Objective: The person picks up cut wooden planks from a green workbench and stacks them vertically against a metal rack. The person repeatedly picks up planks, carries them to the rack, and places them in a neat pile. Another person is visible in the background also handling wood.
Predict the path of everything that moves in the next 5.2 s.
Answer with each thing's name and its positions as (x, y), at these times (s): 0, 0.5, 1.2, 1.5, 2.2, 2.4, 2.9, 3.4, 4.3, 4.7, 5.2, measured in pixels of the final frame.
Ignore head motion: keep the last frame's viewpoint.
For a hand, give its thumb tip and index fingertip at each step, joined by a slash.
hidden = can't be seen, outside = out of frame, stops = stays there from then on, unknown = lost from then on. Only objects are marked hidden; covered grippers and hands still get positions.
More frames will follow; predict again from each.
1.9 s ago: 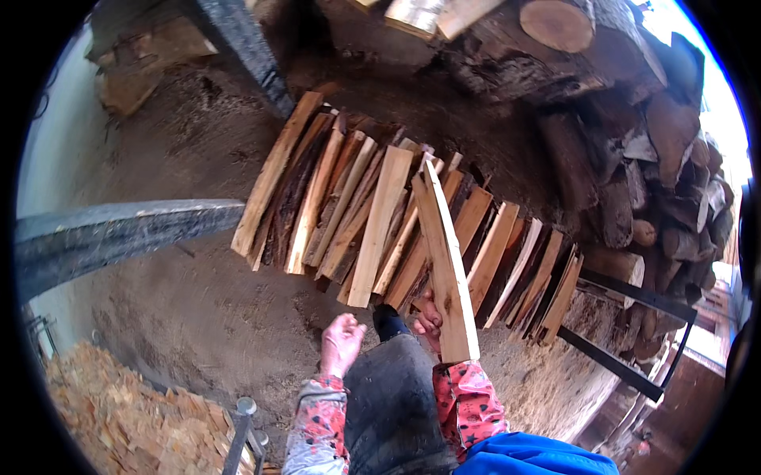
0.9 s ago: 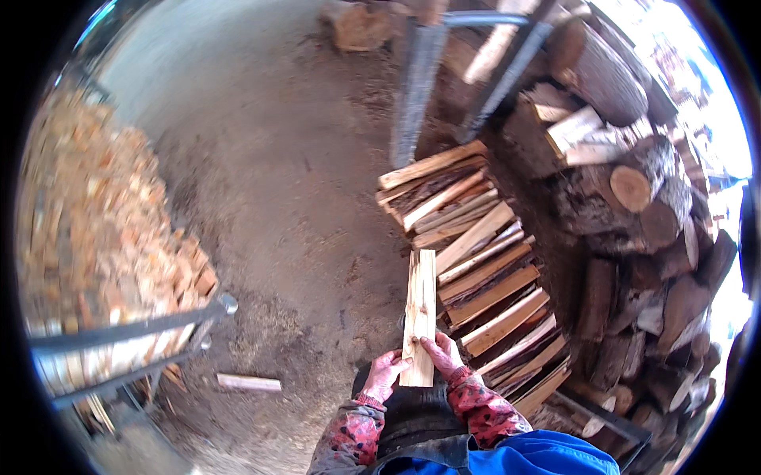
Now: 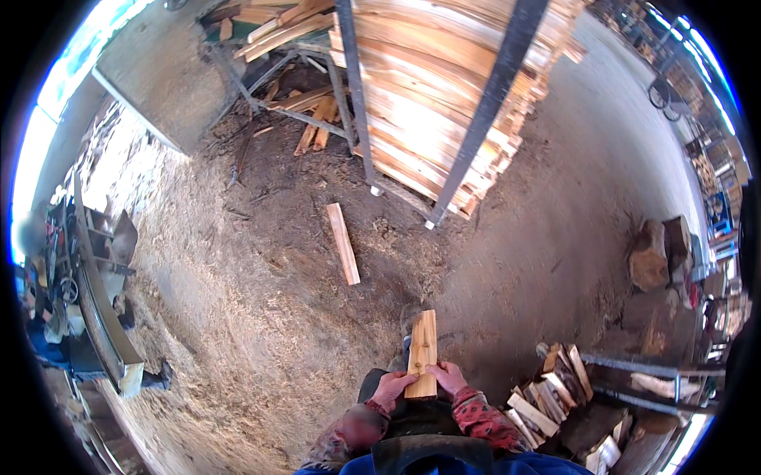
knotty pale plank: (422, 353) (386, 308) (301, 226) (271, 193) (222, 138) (220, 128) (213, 99) (218, 82) (240, 44) (277, 35) (338, 31)
plank with reddish bark back: hidden (288, 35) (288, 35) (288, 35) (296, 37) (301, 36) (306, 34) (366, 24) (357, 35) (366, 44) (360, 30)
short pale plank: hidden (267, 39) (267, 39) (267, 39) (267, 39) (267, 39) (276, 43) (338, 20) (343, 24) stops
left hand: (416, 375)/(417, 377) (383, 325)/(387, 327) (284, 243)/(290, 244) (253, 208)/(259, 207) (208, 152)/(211, 151) (204, 140)/(208, 140) (191, 109)/(198, 113) (193, 93)/(199, 96) (208, 57)/(216, 60) (238, 46)/(250, 41) (288, 49)/(293, 38)
right hand: (428, 367)/(427, 370) (390, 316)/(392, 323) (302, 237)/(310, 251) (286, 194)/(292, 208) (295, 65)/(300, 68) (305, 62)/(308, 66) (288, 65)/(303, 68) (333, 69)/(354, 60) (324, 68)/(357, 58) (328, 71)/(358, 70) (328, 49)/(345, 47)

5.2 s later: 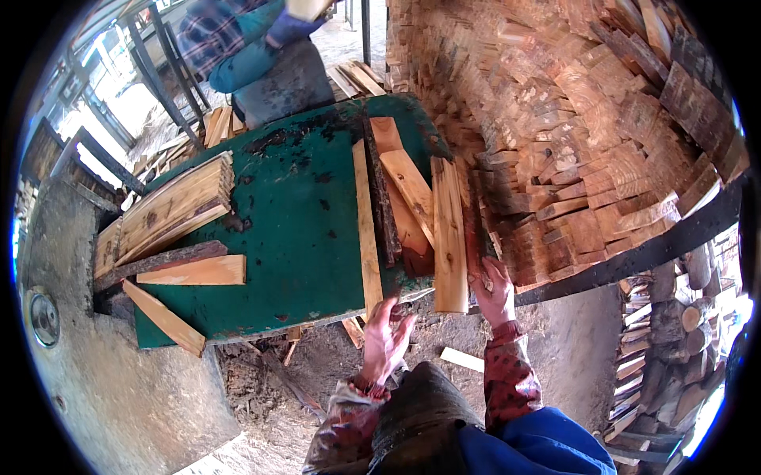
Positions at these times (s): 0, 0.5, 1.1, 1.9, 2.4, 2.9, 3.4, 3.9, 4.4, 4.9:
long narrow plank: (367, 228) (343, 236) (334, 267) (312, 282) hidden hidden hidden hidden hidden hidden
narrow dark bark strip: (382, 196) (381, 187) (354, 260) (327, 290) hidden hidden hidden hidden hidden hidden
bundle of bark-edged offcuts: hidden hidden hidden hidden (338, 325) (174, 358) (188, 395) (169, 365) (156, 330) (169, 334)
orange bark-edged plank: (407, 226) hidden hidden (376, 265) (380, 222) stops
tapered orange plank: (164, 318) (164, 318) (164, 318) (164, 318) (164, 318) (164, 318) (164, 318) (154, 316) (143, 320) (165, 326)
left hand: (411, 318)/(396, 296) (366, 322)/(338, 302) (358, 350)/(348, 334) (342, 379)/(330, 370) (336, 443)/(322, 417) (257, 435)/(247, 416) (214, 417)/(214, 414) (180, 368)/(185, 370) (172, 344)/(186, 344) (172, 342)/(183, 341)
right hand: (470, 278)/(484, 260) (386, 247)/(410, 231) (374, 348)/(386, 343) (419, 340)/(414, 337) (350, 388)/(344, 364) (213, 423)/(214, 394) (263, 342)/(261, 329) (211, 352)/(191, 326) (190, 375)/(183, 351) (387, 296)/(417, 284)

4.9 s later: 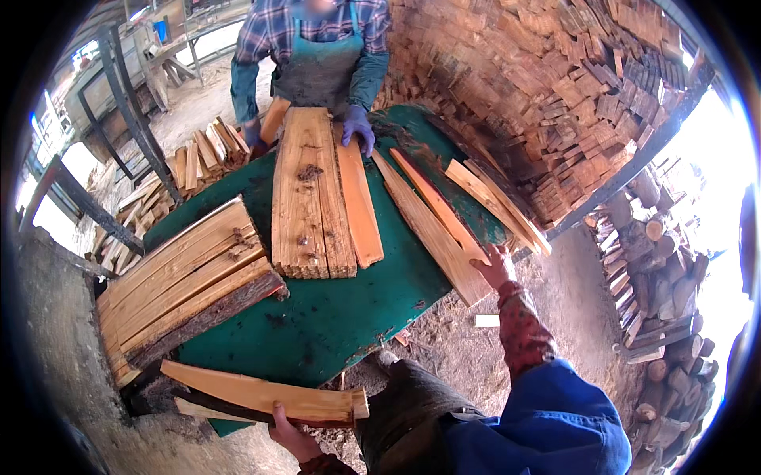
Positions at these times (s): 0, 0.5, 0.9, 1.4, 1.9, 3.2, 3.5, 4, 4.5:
bundle of bark-edged offcuts: (262, 400) (258, 402) (258, 401) (253, 399) (267, 400) (268, 370) (267, 371) stops
orange bark-edged plank: (438, 208) (431, 214) (417, 223) (435, 258) (358, 288) (266, 349) (264, 349) stops
tapered orange plank: (259, 392) (255, 394) (253, 393) (252, 393) (261, 393) (264, 377) (262, 377) (257, 381) (255, 382)
long dark bark slab: (204, 321) (204, 321) (204, 321) (204, 321) (204, 321) (302, 293) (304, 288) (314, 288) (306, 270)
left hand: (276, 406)/(279, 402) (267, 409)/(272, 403) (269, 408)/(274, 404) (276, 404)/(270, 401) (302, 403)/(297, 400) (295, 388)/(292, 386) stops
right hand: (470, 261)/(486, 245) (462, 279)/(474, 262) (432, 279)/(462, 250) (451, 307)/(454, 300) (434, 367)/(439, 321) (384, 277)/(392, 259) (391, 273)/(403, 256) (411, 271)/(406, 264) (365, 287)/(366, 279)

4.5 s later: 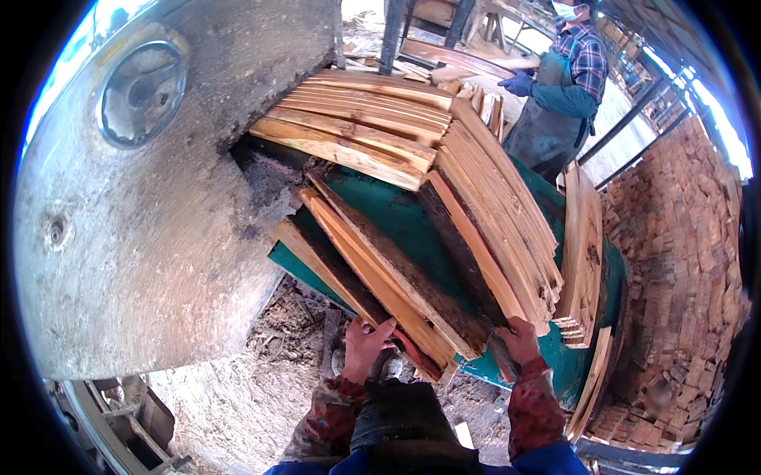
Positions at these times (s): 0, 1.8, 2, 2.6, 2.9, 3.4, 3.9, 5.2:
bundle of bark-edged offcuts: (378, 283) (335, 277) (335, 277) (340, 279) (341, 278) (327, 277) (319, 274) (348, 282)
long dark bark slab: (466, 267) (334, 259) (334, 264) (342, 265) (342, 264) (321, 257) (311, 253) (346, 268)
long pale stained plank: (335, 152) (335, 152) (335, 152) (318, 188) (339, 197) (328, 236) (326, 247) hidden
left hand: (391, 321)/(384, 315) (351, 305)/(351, 295) (352, 306)/(350, 299) (357, 307)/(356, 304) (356, 305)/(354, 303) (355, 306)/(355, 301) (351, 306)/(352, 299) (357, 314)/(360, 312)
right hand: (501, 330)/(505, 327) (367, 300)/(383, 263) (383, 306)/(393, 267) (403, 212)/(412, 198) (421, 235)/(424, 223) (408, 279)/(409, 261) (416, 324)/(422, 286) (327, 153)/(336, 142)

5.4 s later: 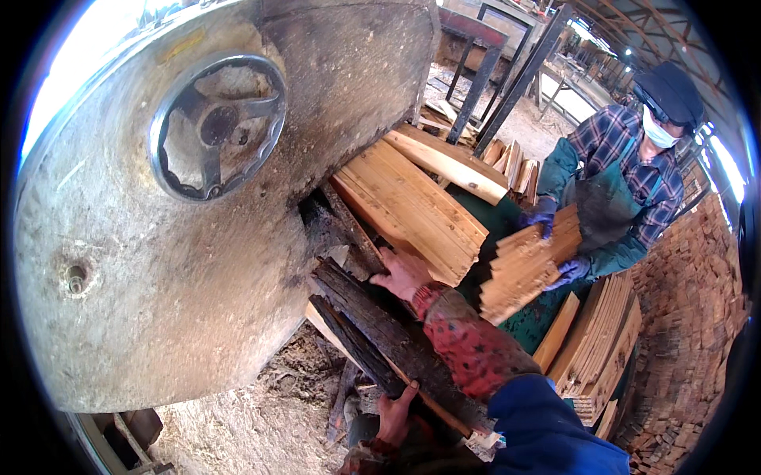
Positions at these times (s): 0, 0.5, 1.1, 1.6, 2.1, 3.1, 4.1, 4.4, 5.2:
bundle of bark-edged offcuts: (386, 350) (392, 352) (411, 367) (409, 363) (405, 365) (399, 360) (371, 340) (375, 344) (385, 364)
bark slab with red patch: (357, 232) (405, 296) (406, 371) (398, 376) (399, 371) (397, 370) (369, 349) (374, 352) (385, 366)
reddish-brown bark slab: hidden hidden hidden hidden hidden (351, 205) (361, 217) (355, 216) (402, 321)
left hand: (415, 383)/(412, 381) (410, 382)/(411, 377) (406, 386)/(399, 379) (400, 382)/(395, 375) (409, 385)/(405, 379) stops
right hand: (376, 277)/(387, 257) (456, 346)/(458, 325) (457, 420)/(464, 405) (485, 411)/(518, 401) (484, 416)/(491, 401) (467, 327)/(465, 326) (394, 260)/(407, 241) (383, 252)/(396, 240) (480, 405)/(488, 380)

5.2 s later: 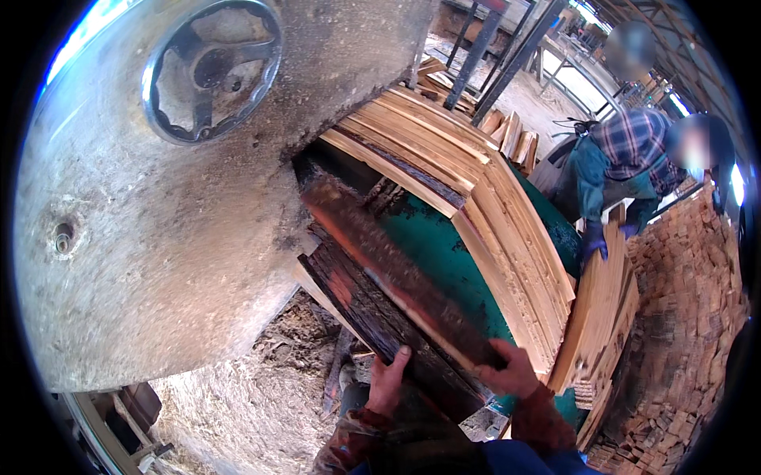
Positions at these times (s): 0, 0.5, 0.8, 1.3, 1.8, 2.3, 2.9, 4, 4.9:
bundle of bark-edged offcuts: (380, 327) (394, 322) (388, 321) (385, 332) (388, 364) (427, 381) (505, 439) outside outside
reddish-brown bark slab: (398, 275) (401, 322) (386, 326) (375, 340) (388, 371) (417, 387) (501, 450) outside outside
left hand: (406, 349)/(403, 344) (403, 351)/(403, 345) (407, 350)/(402, 344) (380, 359)/(379, 352) (354, 376)/(370, 367) (378, 406)/(389, 382) (440, 458)/(448, 440) outside outside
right hand: (478, 371)/(487, 346) (476, 368)/(484, 347) (451, 324)/(457, 315) (422, 371)/(443, 355) (401, 403)/(416, 371) (421, 447)/(451, 410) outside outside outside

